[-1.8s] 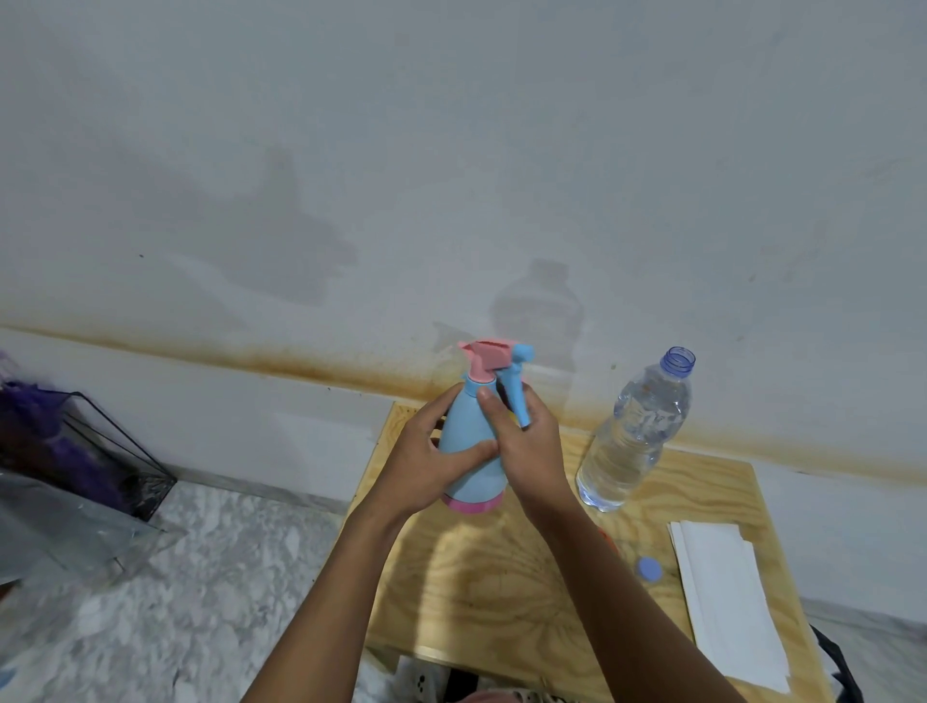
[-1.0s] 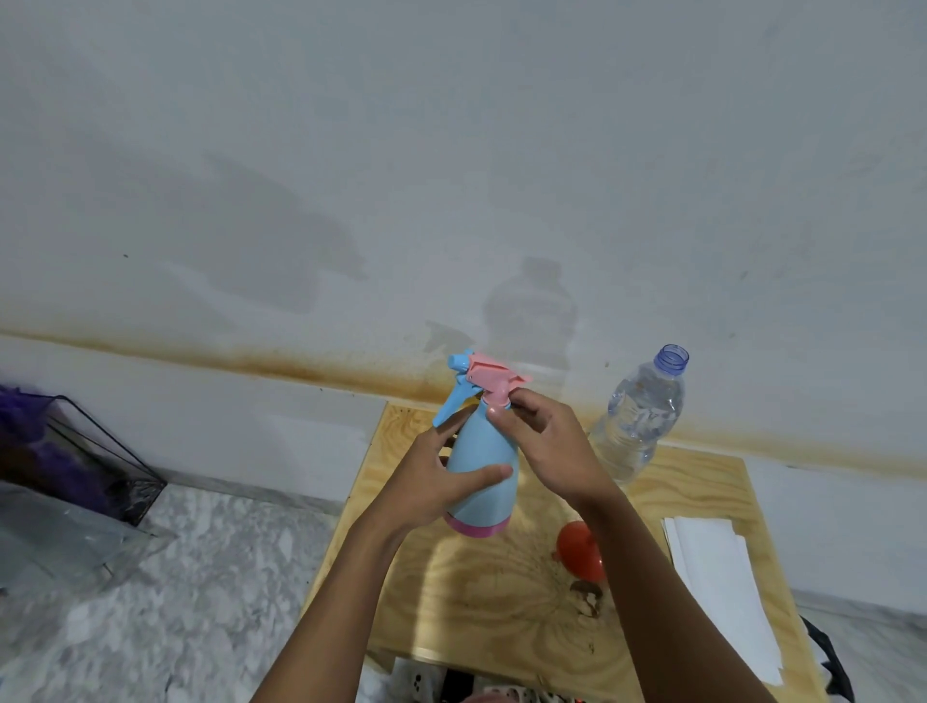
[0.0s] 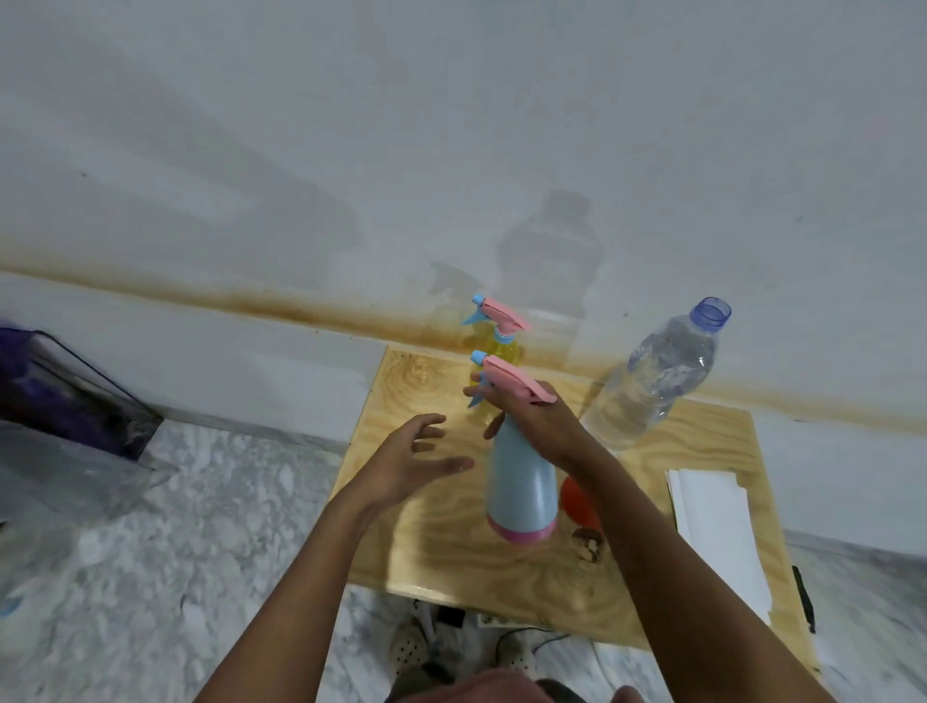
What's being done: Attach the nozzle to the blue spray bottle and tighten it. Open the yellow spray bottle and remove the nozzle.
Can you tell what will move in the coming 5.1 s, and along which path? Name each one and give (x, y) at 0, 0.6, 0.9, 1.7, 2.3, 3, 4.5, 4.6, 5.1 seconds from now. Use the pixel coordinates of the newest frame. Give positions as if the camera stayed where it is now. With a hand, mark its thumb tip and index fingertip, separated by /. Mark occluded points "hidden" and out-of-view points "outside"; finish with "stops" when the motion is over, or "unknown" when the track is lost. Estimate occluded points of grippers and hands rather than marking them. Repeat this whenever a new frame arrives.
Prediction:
blue spray bottle: (521, 481) (543, 488) (541, 483) (537, 477) (419, 350) stops
pink spray nozzle with pink collar: (511, 378) (490, 402) (492, 396) (494, 388) (407, 297) (414, 313) stops
yellow spray bottle: (501, 352) (501, 352) (501, 352) (501, 352) (501, 352) (493, 367) (520, 449) (519, 450) (516, 437)
pink spray nozzle with blue collar: (498, 315) (498, 315) (498, 315) (498, 315) (498, 315) (506, 325) (524, 311) (531, 312) (553, 303)
left hand: (472, 463)/(448, 417) (453, 494)/(407, 444) (452, 494)/(407, 446) (481, 484)/(447, 442) (441, 364)/(403, 335) (434, 370)/(408, 338) (538, 445)/(515, 386) (537, 445)/(516, 385) (547, 425)/(516, 373)
right hand: (485, 388)/(474, 381) (472, 412)/(463, 404) (477, 408)/(465, 402) (471, 395)/(472, 398) (477, 353)/(500, 342) (496, 343)/(509, 342) (533, 358)/(522, 365) (537, 356)/(516, 358) (525, 342)/(533, 333)

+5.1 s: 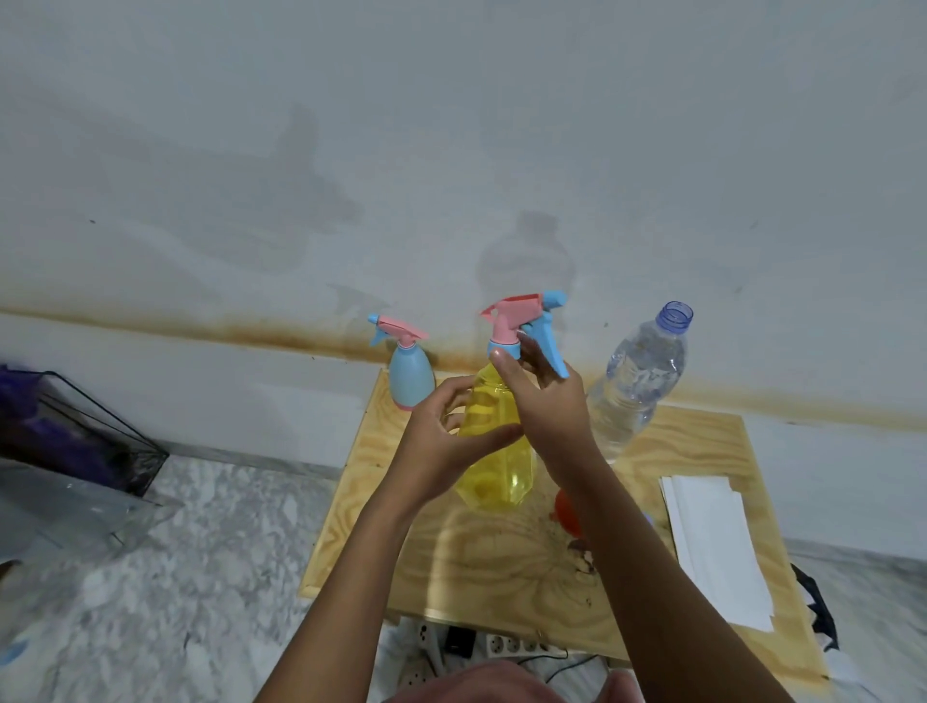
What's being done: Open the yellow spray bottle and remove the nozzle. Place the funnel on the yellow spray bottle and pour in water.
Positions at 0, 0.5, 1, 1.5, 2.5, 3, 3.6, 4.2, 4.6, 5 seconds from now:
yellow spray bottle: (492, 442) (497, 438) (486, 442) (474, 468) (486, 483) (486, 483) (487, 484) (488, 482) (489, 494) (489, 494)
pink spray nozzle with blue collar: (519, 313) (520, 315) (535, 299) (585, 310) (514, 439) (529, 445) stops
red funnel: (566, 512) (566, 512) (566, 512) (566, 512) (566, 512) (566, 512) (590, 505) (563, 480) (543, 452) (500, 435)
left hand: (521, 429)/(492, 382) (529, 434)/(497, 387) (516, 450)/(484, 399) (496, 486)/(465, 442) (509, 493)/(487, 458) (508, 495)/(483, 465) (509, 495)/(485, 467) (512, 496)/(481, 447) (519, 476)/(516, 421) (476, 425)/(478, 419)
right hand: (495, 351)/(502, 341) (510, 346)/(517, 332) (529, 338)/(525, 340) (585, 347)/(571, 356) (525, 451)/(522, 463) (538, 476)/(541, 460) (590, 506)/(609, 491) (580, 473)/(587, 463) (549, 421)/(548, 414) (523, 398)/(515, 396)

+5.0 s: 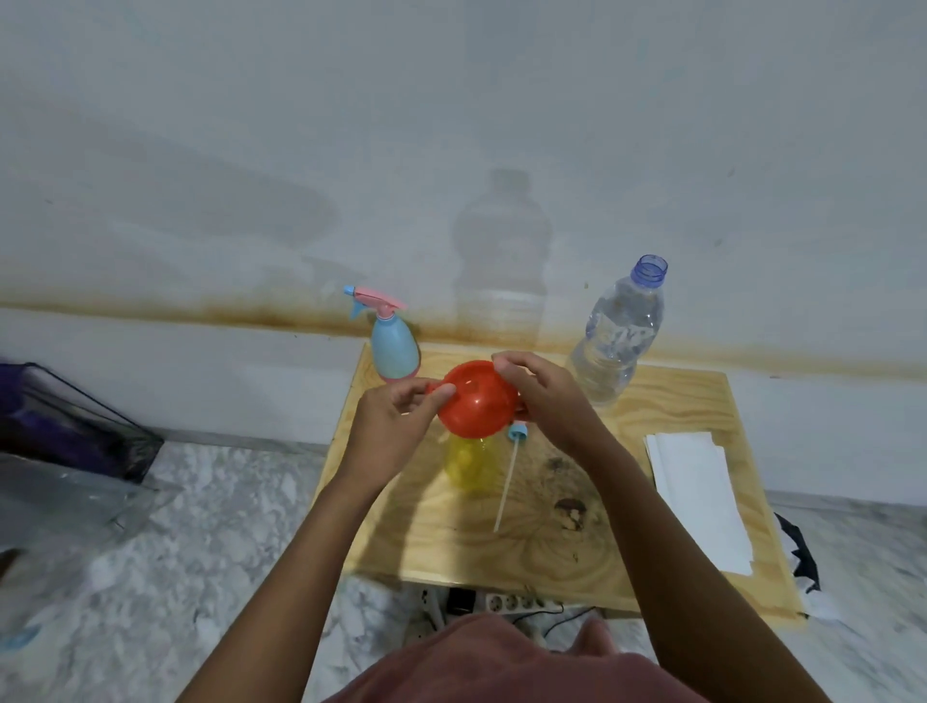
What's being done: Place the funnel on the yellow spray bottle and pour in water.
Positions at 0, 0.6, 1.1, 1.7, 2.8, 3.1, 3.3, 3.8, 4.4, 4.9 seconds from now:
clear plastic water bottle: (617, 333) (617, 333) (617, 333) (619, 347) (622, 342) (628, 350) (630, 370) (607, 471) (599, 528) (597, 544)
left hand: (453, 390)/(454, 384) (450, 388)/(454, 411) (446, 389)/(447, 387) (445, 388)/(452, 381) (440, 396)/(444, 385) (441, 398)/(442, 387) (440, 395)/(442, 385) (444, 395)/(447, 385) (449, 395)/(452, 384) (441, 398)/(443, 387)
right hand: (499, 361)/(491, 359) (504, 377)/(489, 388) (564, 375)/(567, 367) (600, 334)/(655, 294) (600, 327)/(627, 288) (601, 330)/(635, 280) (596, 349)/(623, 286) (567, 414)/(576, 352) (548, 448)/(548, 398) (532, 457)/(530, 418)

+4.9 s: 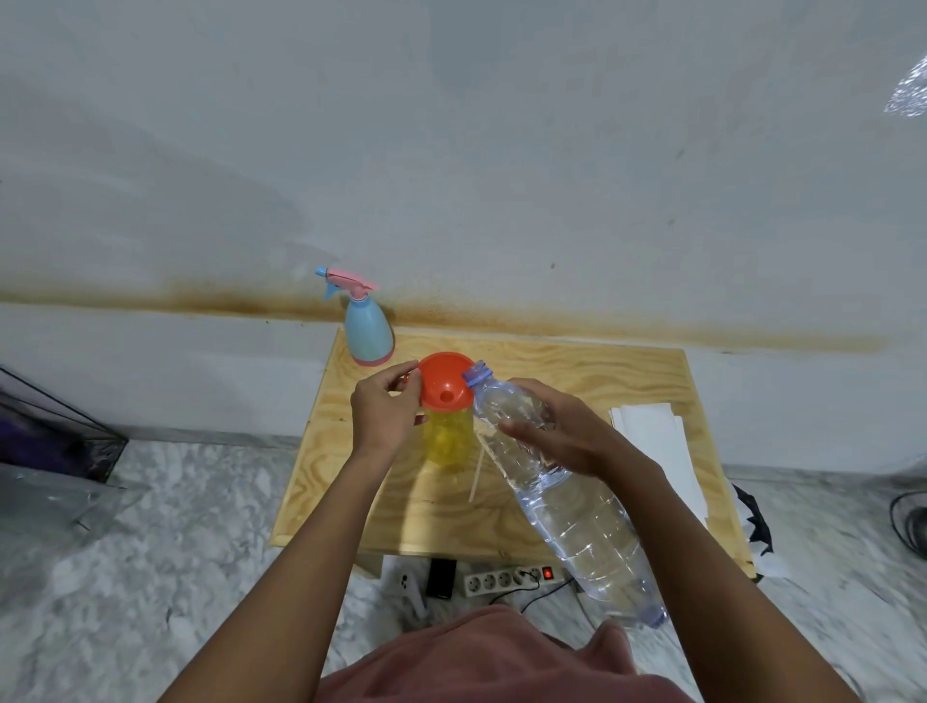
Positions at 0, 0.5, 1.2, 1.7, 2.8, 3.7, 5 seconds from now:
clear plastic water bottle: (561, 490) (560, 502) (566, 501) (568, 499) (570, 494) (563, 459) (566, 326)
right hand: (502, 420)/(500, 386) (495, 420)/(489, 399) (498, 417)/(491, 402) (498, 413)/(492, 404) (496, 415)/(489, 403) (516, 404)/(513, 359) (559, 294)/(611, 265)

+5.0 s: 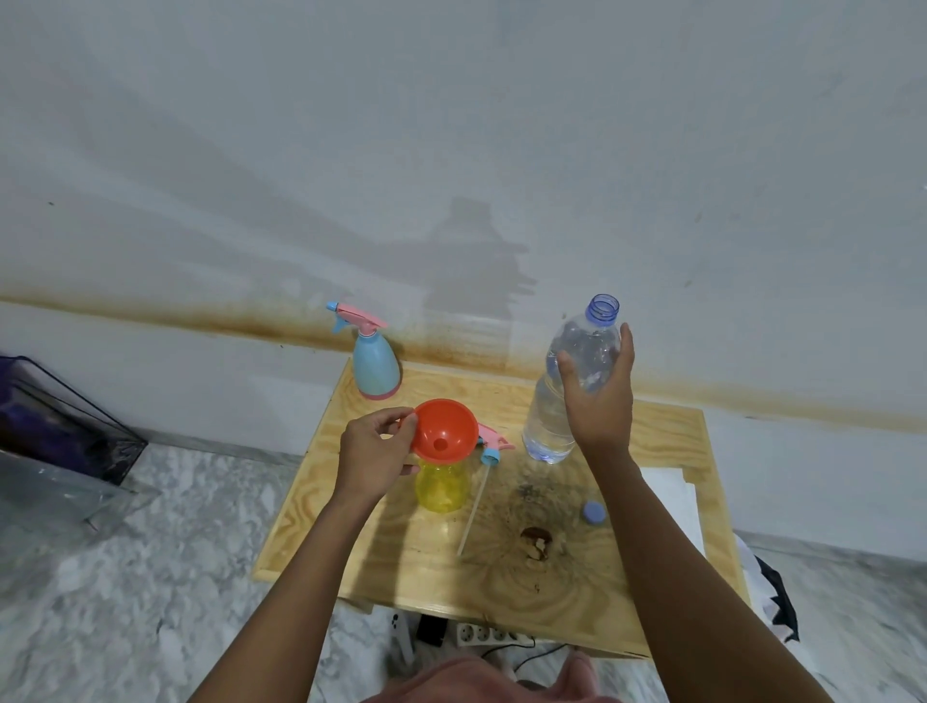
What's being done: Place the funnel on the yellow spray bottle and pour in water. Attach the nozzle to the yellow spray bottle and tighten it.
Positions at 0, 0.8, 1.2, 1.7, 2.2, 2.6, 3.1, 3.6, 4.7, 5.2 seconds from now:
yellow spray bottle: (442, 483) (442, 483) (440, 474) (446, 472) (445, 472) (440, 473) (442, 474) (430, 469) (382, 462) (402, 459)
pink spray nozzle with blue collar: (491, 439) (491, 439) (491, 439) (491, 439) (491, 439) (484, 435) (485, 439) (485, 397) (451, 309) (415, 370)
red funnel: (443, 431) (448, 433) (524, 479) (531, 473) (512, 490) stops
left hand: (413, 416)/(415, 411) (395, 407)/(408, 411) (458, 469)/(440, 430) (455, 470)/(444, 438) (456, 470)/(440, 434) (459, 487)/(432, 446) (464, 489)/(436, 448) (449, 485)/(428, 443) (405, 479)/(379, 419) (423, 464)/(392, 409)
right hand: (562, 351)/(620, 325) (485, 429)/(475, 417) (560, 487)/(554, 483) (551, 501)/(550, 502) (551, 490)/(556, 483) (480, 447)/(495, 444) (491, 446)/(510, 448) (489, 416)/(492, 431) (435, 344)/(442, 325) (404, 404)/(407, 385)

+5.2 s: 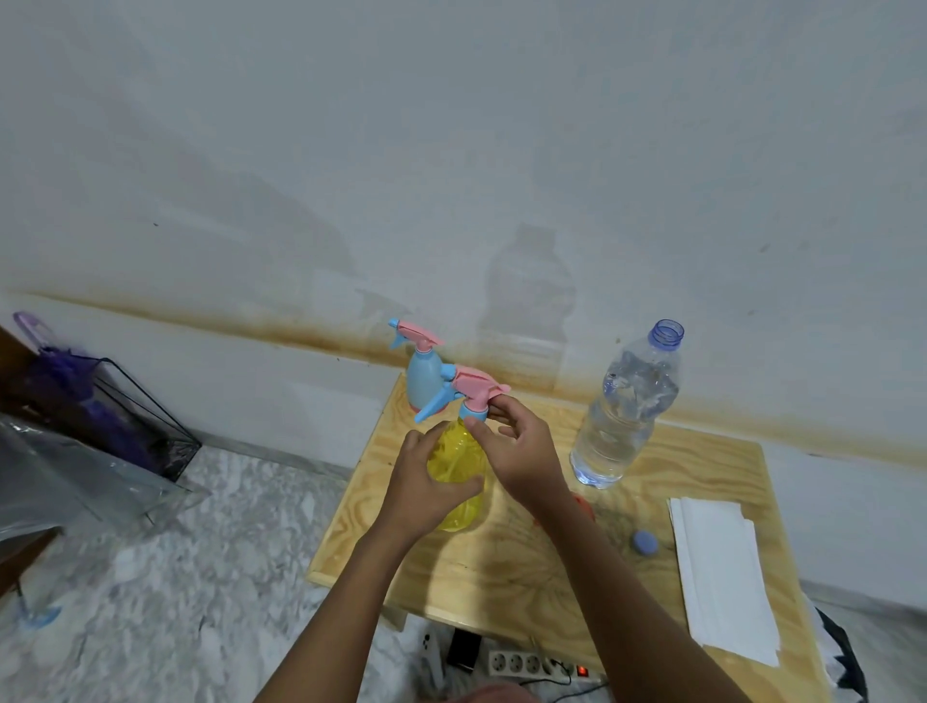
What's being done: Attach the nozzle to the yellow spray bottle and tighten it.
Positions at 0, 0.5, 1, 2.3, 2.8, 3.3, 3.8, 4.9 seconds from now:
yellow spray bottle: (458, 473) (463, 465) (468, 455) (480, 460) (486, 469) (522, 505) (547, 510) (547, 510)
pink spray nozzle with blue collar: (474, 387) (480, 378) (496, 362) (484, 361) (501, 369) (507, 405) (493, 426) (487, 425)
left hand: (480, 478)/(450, 423) (487, 470)/(459, 412) (500, 457)/(470, 397) (507, 460)/(493, 399) (513, 469)/(499, 403) (476, 501)/(451, 460) (459, 503)/(414, 458) (458, 503)/(415, 458)
right hand: (466, 418)/(471, 401) (481, 404)/(475, 394) (484, 400)/(490, 395) (477, 395)/(485, 374) (484, 402)/(487, 387) (480, 412)/(475, 420) (474, 442)/(459, 424) (476, 431)/(468, 432)

